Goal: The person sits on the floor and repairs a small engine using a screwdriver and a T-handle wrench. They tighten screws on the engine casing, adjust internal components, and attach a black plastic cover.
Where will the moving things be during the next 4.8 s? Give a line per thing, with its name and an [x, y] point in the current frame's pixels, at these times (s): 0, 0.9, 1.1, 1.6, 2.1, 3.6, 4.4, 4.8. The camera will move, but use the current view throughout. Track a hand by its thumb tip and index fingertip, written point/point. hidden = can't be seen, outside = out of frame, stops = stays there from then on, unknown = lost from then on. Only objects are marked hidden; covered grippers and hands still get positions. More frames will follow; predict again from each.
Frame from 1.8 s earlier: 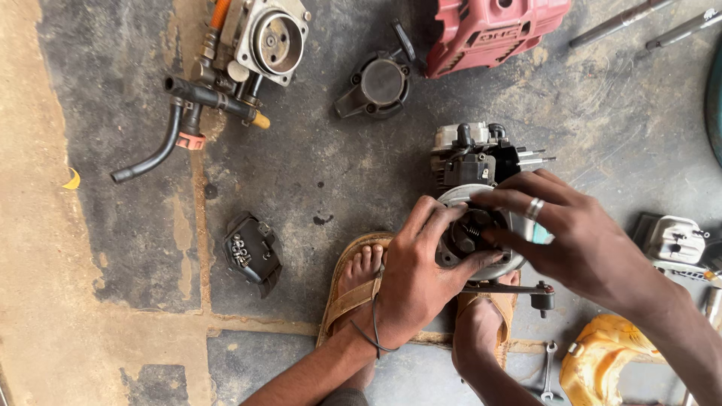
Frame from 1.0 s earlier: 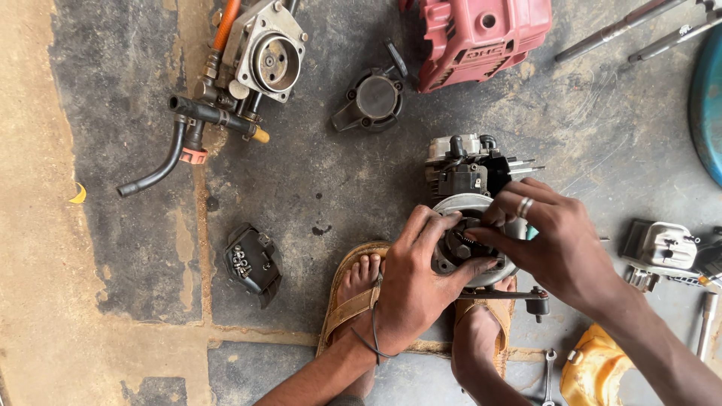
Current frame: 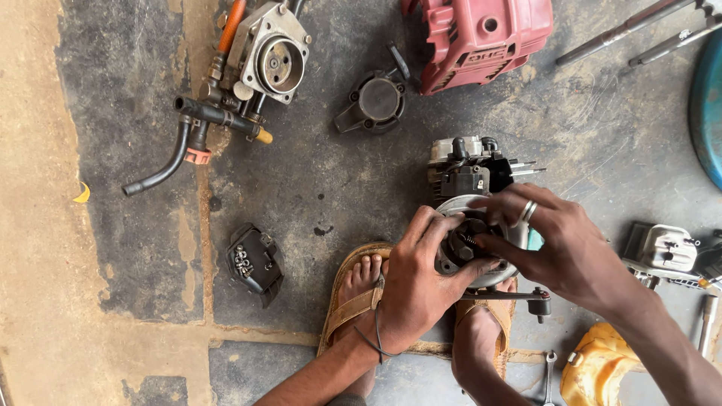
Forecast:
small engine with round silver housing: [474, 221] [475, 209] stops
left hand: [495, 267]/[465, 220] [479, 274]/[462, 211] [479, 281]/[463, 210] [477, 290]/[462, 212] [480, 292]/[466, 212] stops
right hand: [483, 244]/[476, 210] [495, 267]/[459, 242] [480, 263]/[457, 234] [481, 276]/[454, 255] [501, 278]/[463, 244] [513, 268]/[465, 247] [495, 275]/[471, 248] [503, 274]/[460, 232]

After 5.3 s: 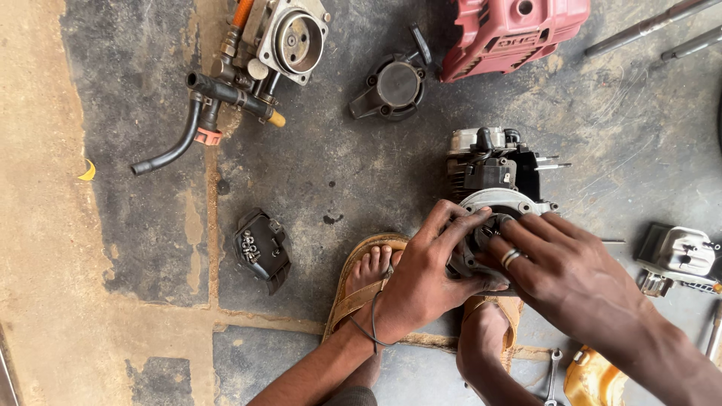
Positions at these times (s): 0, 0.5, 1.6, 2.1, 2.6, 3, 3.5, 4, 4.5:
small engine with round silver housing: [493, 208] [493, 207] [504, 196] [501, 177] [500, 178] [509, 186] [506, 190] stops
left hand: [498, 291]/[487, 211] [500, 290]/[487, 209] [495, 278]/[490, 203] [483, 267]/[480, 191] [486, 265]/[481, 190] [501, 271]/[491, 196] [504, 276]/[490, 201] stops
right hand: [512, 271]/[487, 243] [515, 274]/[474, 241] [509, 270]/[490, 228] [492, 244]/[493, 222] [512, 262]/[503, 231] [507, 267]/[508, 233] [494, 248]/[510, 226] [495, 254]/[506, 225] [496, 254]/[505, 234]

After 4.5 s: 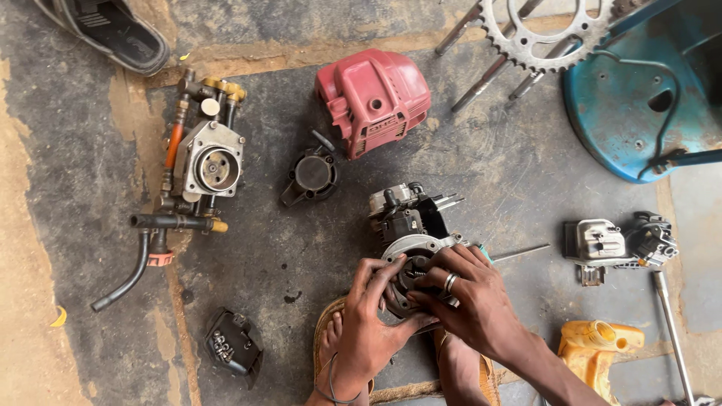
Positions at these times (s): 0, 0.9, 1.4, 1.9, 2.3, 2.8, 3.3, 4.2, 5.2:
right hand: [415, 304]/[416, 284] [425, 288]/[419, 257] [419, 276]/[420, 263] [416, 274]/[424, 258] [436, 284]/[420, 257] [424, 277]/[424, 263] [421, 273]/[431, 258] [417, 283]/[414, 256] [419, 274]/[425, 257]

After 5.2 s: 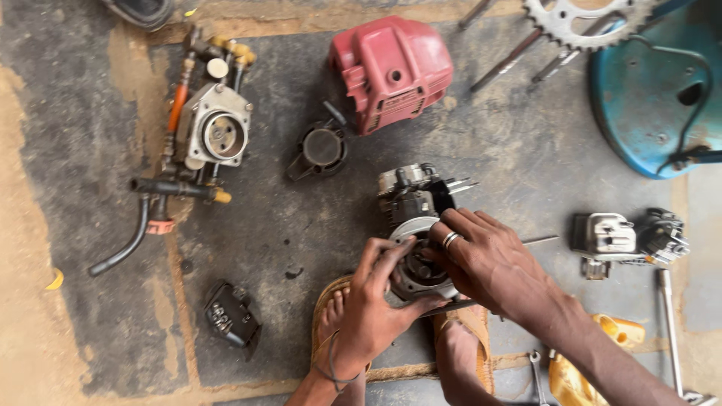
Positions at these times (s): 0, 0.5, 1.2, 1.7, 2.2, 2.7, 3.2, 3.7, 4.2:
small engine with round silver housing: [417, 229] [413, 225] [418, 228] [414, 231] [416, 219] [421, 212] [435, 224] [448, 245] [464, 243]
silver T-handle socket wrench: [671, 333] [657, 293] [694, 328] outside outside outside [587, 371] [661, 370] [661, 370]
left hand: [443, 305]/[414, 239] [420, 277]/[393, 219] [458, 290]/[390, 205] [441, 305]/[397, 200] [428, 295]/[399, 186] [392, 269]/[419, 163] [391, 274]/[433, 184] [411, 307]/[438, 220] [431, 319]/[462, 230]
right hand: [429, 256]/[437, 239] [668, 296]/[675, 287] [537, 335]/[550, 324] [547, 332]/[557, 318] outside outside [576, 405]/[576, 400] [532, 341]/[546, 322] [483, 251]/[501, 219]

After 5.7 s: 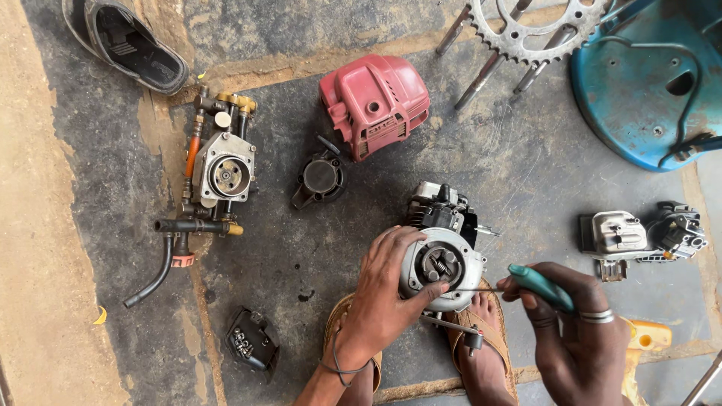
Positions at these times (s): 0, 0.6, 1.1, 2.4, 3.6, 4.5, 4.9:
small engine with round silver housing: [442, 254] [440, 257] [431, 253] [431, 266] [444, 219] [450, 240] [450, 237]
small teal-handled T screwdriver: [513, 289] [493, 228] [430, 224] [414, 214] [441, 183] stops
left hand: [447, 289]/[423, 235] [450, 290]/[415, 232] [449, 297]/[409, 227] [439, 334]/[409, 225] [426, 262]/[424, 179] [432, 297]/[412, 207] [435, 298]/[412, 208]
right hand: [528, 297]/[535, 270] [496, 228]/[504, 207] [436, 250]/[428, 212] [416, 237]/[405, 209] outside [570, 379]/[590, 358] outside

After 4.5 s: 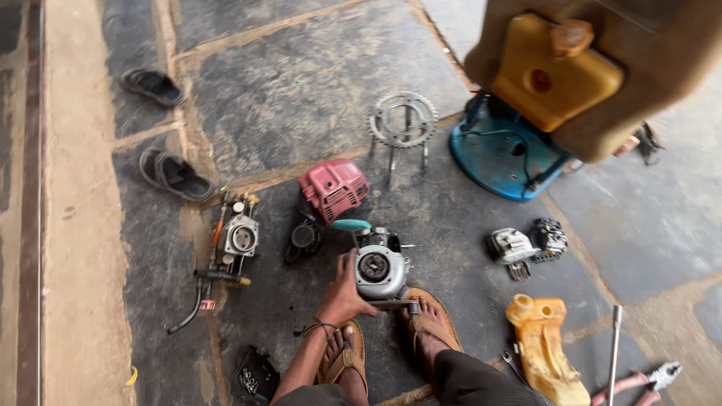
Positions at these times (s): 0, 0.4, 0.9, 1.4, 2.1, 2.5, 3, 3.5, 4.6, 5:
small engine with round silver housing: [380, 267] [378, 263] [375, 260] [374, 260] [376, 258] [376, 258] [371, 253] [377, 255] [380, 246] [390, 250]
large T-handle wrench with green grip: hidden hidden [411, 197] [357, 198] [337, 193] [369, 193] [371, 183] [380, 190] [413, 193] [422, 203]
left hand: [375, 314]/[351, 248] [376, 313]/[351, 248] [376, 307]/[350, 243] [377, 307]/[348, 243] [376, 306]/[352, 240] [375, 304]/[355, 240] [371, 299]/[352, 239] [385, 295]/[361, 233] [389, 285]/[361, 228] [398, 291]/[369, 233]
right hand: [518, 396]/[527, 372] [583, 330]/[596, 324] [459, 172]/[456, 160] [376, 159]/[374, 134] [340, 175]/[354, 150] [375, 168]/[398, 143] [388, 163]/[387, 138] [360, 160]/[384, 146] [422, 153]/[439, 147] [439, 156]/[457, 158]

